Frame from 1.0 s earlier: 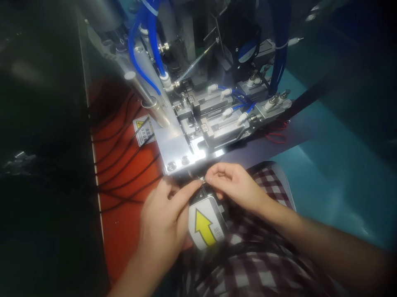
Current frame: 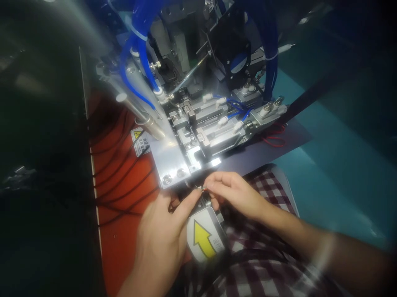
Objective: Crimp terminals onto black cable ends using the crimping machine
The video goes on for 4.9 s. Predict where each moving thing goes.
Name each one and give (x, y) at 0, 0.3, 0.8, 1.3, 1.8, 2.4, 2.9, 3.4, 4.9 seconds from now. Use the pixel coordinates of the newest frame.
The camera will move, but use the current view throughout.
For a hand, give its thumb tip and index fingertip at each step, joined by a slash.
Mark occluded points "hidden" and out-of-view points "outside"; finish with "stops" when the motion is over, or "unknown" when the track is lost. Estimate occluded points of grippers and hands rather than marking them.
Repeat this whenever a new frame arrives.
left hand: (183, 208)/(197, 191) (183, 208)/(197, 191) (184, 209)/(196, 193) (182, 209)/(195, 194) (180, 210)/(195, 194) (182, 206)/(188, 195) (182, 204)/(187, 198) (182, 205)/(188, 197) (182, 206)/(194, 195)
right hand: (204, 186)/(209, 195) (203, 188)/(206, 192) (202, 190)/(206, 195) (203, 186)/(206, 191) (200, 186)/(200, 193) (197, 189)/(202, 193) (207, 184)/(208, 189) (200, 189)/(201, 195) (209, 178)/(206, 190)

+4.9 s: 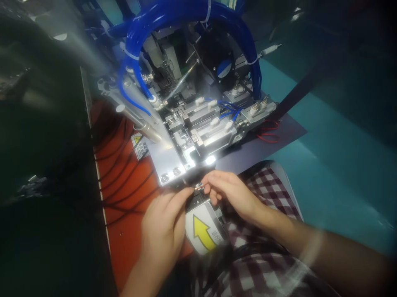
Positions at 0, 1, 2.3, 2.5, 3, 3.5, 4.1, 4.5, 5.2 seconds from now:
black cable with stripped end: (133, 213) (131, 211) (130, 211) (131, 211) (130, 214) (127, 218) (127, 217) (126, 216) (116, 219)
left hand: (182, 203)/(192, 192) (173, 207)/(191, 194) (173, 207)/(186, 197) (173, 208)/(186, 198) (178, 205)/(195, 189) (178, 206)/(195, 190) (178, 206)/(195, 189) (175, 207)/(188, 197) (158, 217)/(175, 205)
right hand: (205, 176)/(203, 187) (199, 182)/(204, 191) (202, 180)/(205, 189) (199, 181)/(203, 187) (202, 179)/(205, 188) (197, 185)/(206, 193) (199, 182)/(204, 191) (202, 181)/(204, 190) (205, 180)/(205, 187)

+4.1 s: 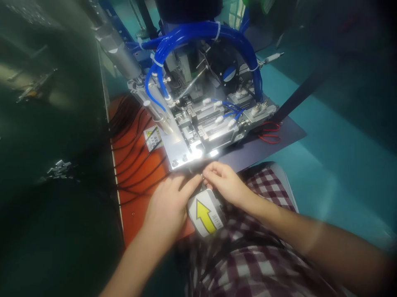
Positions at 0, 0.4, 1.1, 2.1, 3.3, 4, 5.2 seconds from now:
black cable with stripped end: (141, 195) (141, 193) (133, 194) (135, 190) stops
left hand: (183, 190)/(199, 178) (181, 190)/(192, 183) (166, 199)/(181, 189) (166, 201)/(180, 189) (166, 201)/(178, 192) (163, 203)/(175, 194) (161, 202)/(172, 197)

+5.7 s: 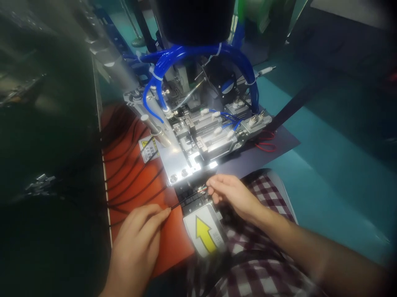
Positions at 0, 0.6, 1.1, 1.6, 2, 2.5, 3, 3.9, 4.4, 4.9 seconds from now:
black cable with stripped end: (123, 212) (117, 218) (103, 217) (101, 222) (106, 220) (99, 226) (97, 210) (88, 235) (50, 275) (101, 263)
left hand: (157, 220)/(170, 214) (156, 221)/(170, 215) (154, 219)/(159, 218) (148, 219)/(160, 213) (144, 221)/(164, 211) (141, 225)/(165, 212) (140, 210)/(161, 198) (146, 205)/(162, 198) outside (186, 265)/(199, 259)
right hand: (206, 182)/(208, 190) (203, 185)/(205, 191) (224, 190)/(223, 189) (201, 184)/(206, 194) (200, 184)/(208, 195) (205, 183)/(208, 193) (247, 213)/(249, 220) outside outside (198, 251)/(198, 259)

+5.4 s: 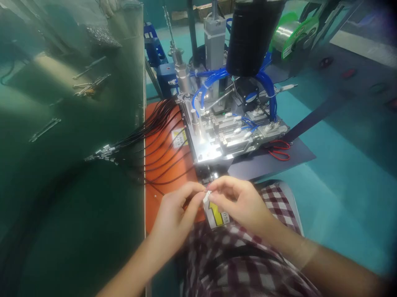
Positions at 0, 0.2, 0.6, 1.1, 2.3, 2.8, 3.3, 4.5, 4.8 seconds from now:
left hand: (204, 195)/(209, 195) (202, 196)/(206, 193) (196, 202)/(204, 204) (197, 195)/(201, 201) (202, 183)/(202, 187) (202, 185)/(200, 189) (203, 187)/(202, 191) (201, 189)/(199, 194) (198, 189)/(198, 192)
right hand: (210, 195)/(209, 195) (206, 195)/(208, 194) (211, 196)/(215, 203) (210, 187)/(208, 188) (203, 189)/(207, 198) (207, 185)/(207, 184) (207, 185)/(208, 190) (202, 188)/(207, 196) (201, 183)/(204, 193)

